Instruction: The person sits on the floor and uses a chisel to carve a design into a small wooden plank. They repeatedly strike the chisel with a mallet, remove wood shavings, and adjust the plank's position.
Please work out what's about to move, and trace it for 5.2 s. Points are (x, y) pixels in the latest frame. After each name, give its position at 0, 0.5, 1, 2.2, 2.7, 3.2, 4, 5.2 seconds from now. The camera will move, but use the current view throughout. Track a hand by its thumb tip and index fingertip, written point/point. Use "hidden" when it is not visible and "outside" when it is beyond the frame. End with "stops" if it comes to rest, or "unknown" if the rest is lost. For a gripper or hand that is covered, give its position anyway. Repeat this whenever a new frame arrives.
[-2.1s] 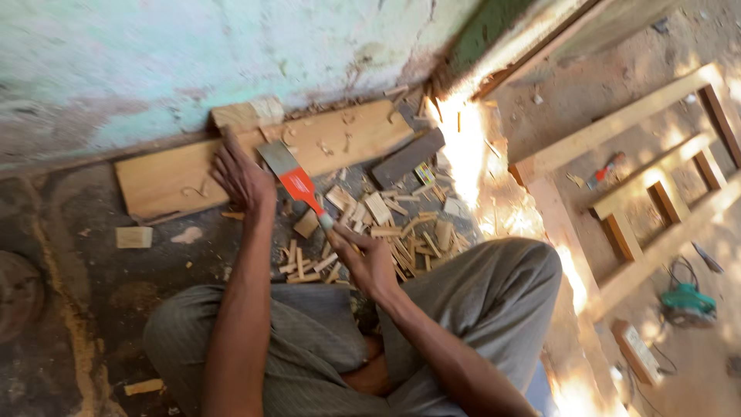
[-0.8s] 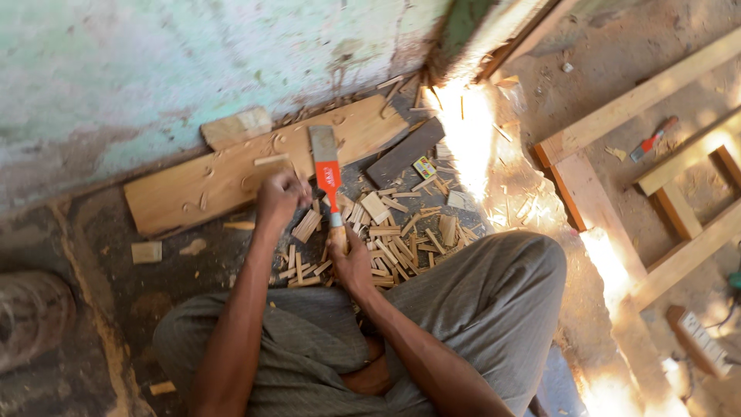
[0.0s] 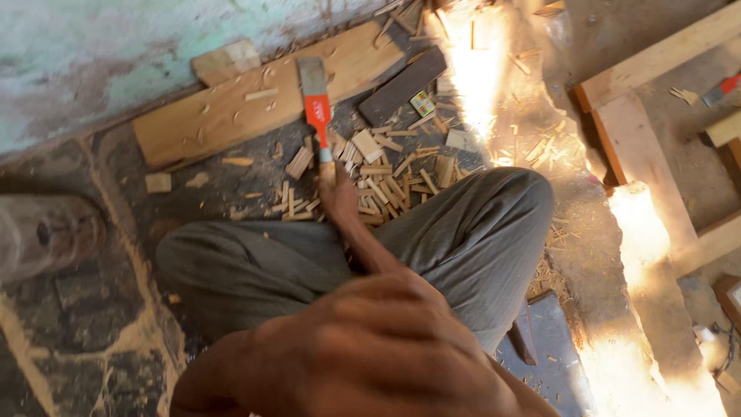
wide chisel with red blade and wooden handle: (320, 122) (329, 104) (329, 105) (328, 108) (327, 107) (329, 107) (346, 115) (346, 114)
small wooden peg: hidden hidden (280, 185) (280, 185) (278, 188) (259, 159) (239, 91) (262, 81)
left hand: (445, 413)/(467, 386) (281, 147)/(284, 126) (288, 202)/(281, 202) (269, 195)/(263, 185) (271, 190)/(270, 182) (271, 172)/(264, 162) (254, 99)/(259, 95) (276, 102)/(270, 90)
right hand: (320, 176)/(337, 157) (343, 156)/(354, 141) (341, 158)/(351, 148) (335, 161)/(347, 155) (332, 161)/(345, 153) (336, 161)/(348, 153) (350, 168)/(367, 161) (344, 177)/(365, 156)

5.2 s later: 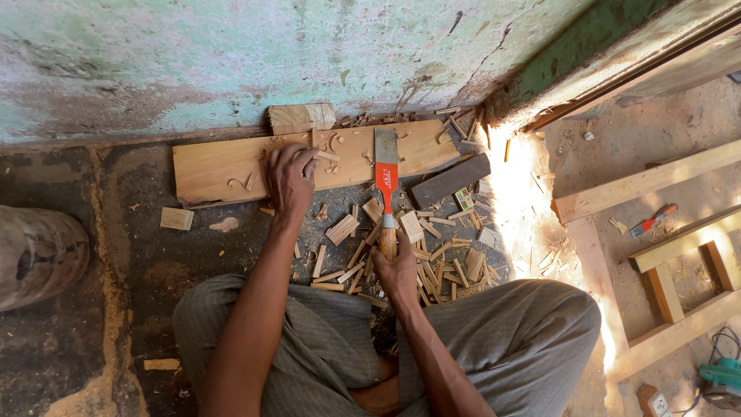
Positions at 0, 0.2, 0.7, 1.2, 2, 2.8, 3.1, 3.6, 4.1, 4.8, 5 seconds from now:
wide chisel with red blade and wooden handle: (387, 190) (391, 188) (371, 196) (361, 201) (347, 211) (339, 202) (333, 189) (342, 185) (375, 196) (365, 187) (334, 192)
thin pale wooden strip: (326, 155) (327, 156) (327, 152) (322, 157) (304, 156) stops
left hand: (316, 161)/(314, 148) (321, 159)/(318, 142) (323, 159)/(317, 144) (326, 160)/(320, 149) (316, 163)/(276, 125) (312, 162)/(274, 126) (301, 163)/(272, 122) (316, 164)/(276, 128) (311, 155)/(323, 148) (320, 164)/(293, 132) (316, 161)/(278, 127)
right hand: (375, 251)/(395, 232) (382, 254)/(401, 230) (376, 265)/(396, 233) (369, 271)/(387, 237) (367, 270)/(373, 251) (358, 260)/(364, 242) (355, 252)/(359, 232) (360, 241)/(367, 219) (376, 252)/(390, 231) (372, 261)/(385, 231) (353, 251)/(360, 231)

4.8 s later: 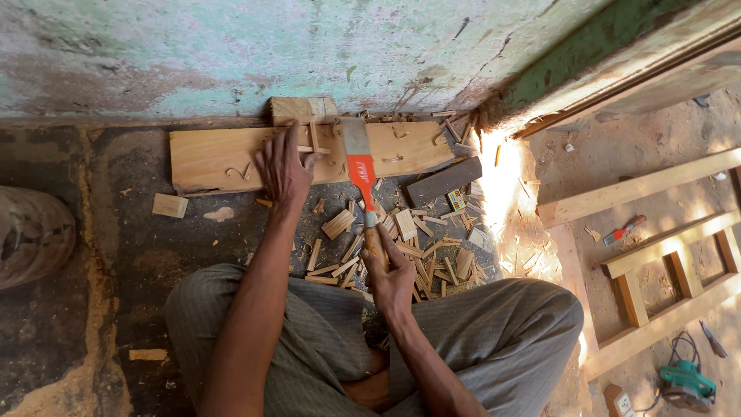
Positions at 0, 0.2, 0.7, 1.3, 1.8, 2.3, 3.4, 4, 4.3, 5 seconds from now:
wide chisel with red blade and wooden handle: (364, 183) (333, 187) (341, 193) (337, 186) (362, 183) (375, 198) (339, 188) (336, 191) (340, 200) (344, 174)
left hand: (317, 158)/(292, 124) (313, 155)/(278, 119) (317, 158)/(280, 119) (311, 154)/(280, 120) (319, 154)/(287, 118) (311, 154)/(317, 145) (317, 158)/(278, 120) (306, 161)/(272, 118) stops
right hand: (367, 256)/(380, 228) (350, 246)/(356, 226) (357, 249)/(363, 233) (351, 244)/(359, 227) (370, 244)/(375, 223) (374, 252)/(386, 232) (352, 243)/(356, 227) (348, 249)/(350, 236) (353, 250)/(358, 237) (355, 231)/(361, 211)

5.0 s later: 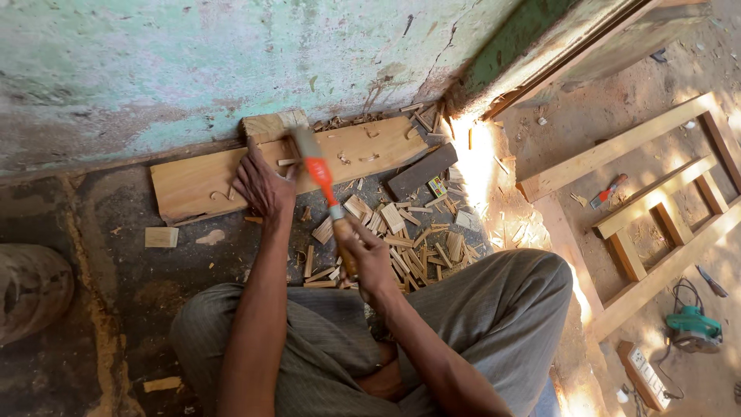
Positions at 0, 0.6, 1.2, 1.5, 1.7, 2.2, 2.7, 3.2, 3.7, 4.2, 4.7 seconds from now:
wide chisel with red blade and wooden handle: (324, 182) (354, 197) (350, 196) (350, 196) (349, 196) (351, 194) (338, 194) (329, 210) (323, 199) (327, 211) (319, 197)
small wooden peg: (293, 147) (294, 145) (295, 142) (277, 147) (287, 148) stops
left hand: (301, 165)/(245, 138) (281, 147)/(283, 140) (285, 154)/(282, 147) (282, 157)/(279, 147) (291, 162)/(289, 157) (298, 169)/(294, 157) (297, 164)/(296, 152) (292, 167)/(262, 139) (278, 166)/(255, 138) (274, 165)/(253, 135) (269, 163)/(250, 136)
right hand: (344, 234)/(347, 214) (362, 253)/(370, 232) (357, 251)/(366, 229) (355, 250)/(365, 229) (353, 252)/(365, 227) (359, 256)/(372, 230) (354, 260)/(366, 234) (355, 266)/(356, 251) (347, 256)/(349, 243) (355, 271)/(354, 256) (346, 258)/(347, 243)

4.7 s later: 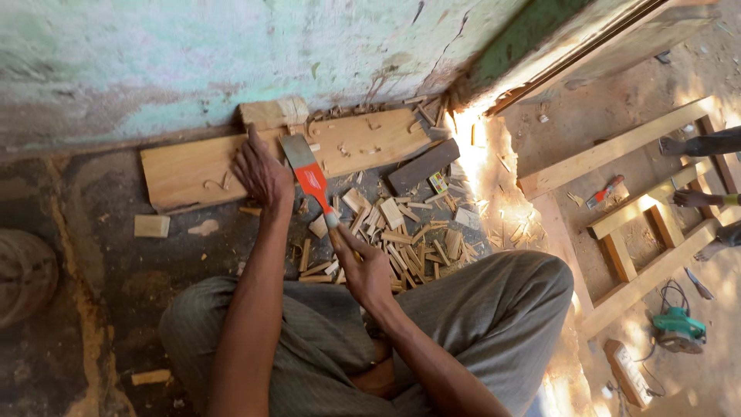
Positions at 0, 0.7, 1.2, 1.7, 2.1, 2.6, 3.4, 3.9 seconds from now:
wide chisel with red blade and wooden handle: (316, 190) (315, 180) (353, 187) (342, 195) (338, 195) (336, 197) (329, 204) (317, 179)
thin pale wooden strip: (313, 147) (313, 147) (313, 147) (309, 148) (305, 149) (289, 153) stops
left hand: (265, 152)/(247, 123) (275, 159)/(249, 127) (300, 157)/(268, 128) (295, 156)/(297, 147) (290, 158)/(293, 148) (300, 157)/(272, 132) (287, 169)/(252, 130) (283, 166)/(254, 128)
right hand: (342, 253)/(343, 238) (332, 233)/(335, 216) (356, 250)/(369, 222) (346, 263)/(357, 231) (344, 270)/(355, 230) (346, 271)/(354, 234) (357, 272)/(356, 256) (337, 236)/(339, 215)

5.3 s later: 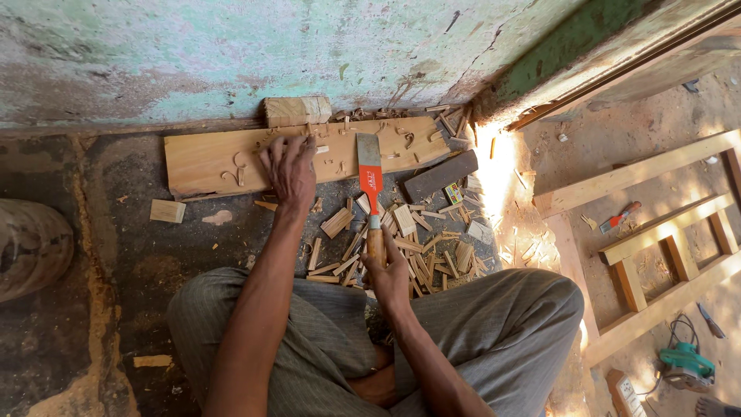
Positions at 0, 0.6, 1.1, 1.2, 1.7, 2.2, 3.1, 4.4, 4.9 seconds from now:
wide chisel with red blade and wooden handle: (372, 190) (350, 181) (346, 203) (345, 203) (343, 203) (329, 177) (359, 186) (371, 192) (350, 193)
small wooden peg: (309, 132) (315, 136) (315, 136) (315, 136) (315, 136) (314, 136) (311, 135) hidden (330, 179)
left hand: (304, 151)/(310, 138) (316, 157)/(281, 120) (313, 162)/(274, 119) (312, 162)/(276, 120) (297, 157)/(274, 115) (295, 158)/(270, 117) (316, 155)/(311, 137) (301, 141)/(302, 128) (324, 159)/(325, 166)
right hand: (364, 259)/(386, 227) (363, 249)/(373, 226) (368, 266)/(371, 247) (366, 259)/(368, 241) (363, 256)/(366, 241) (344, 228)/(347, 210) (370, 253)/(380, 230) (375, 256)/(387, 233) (345, 244)/(372, 220)

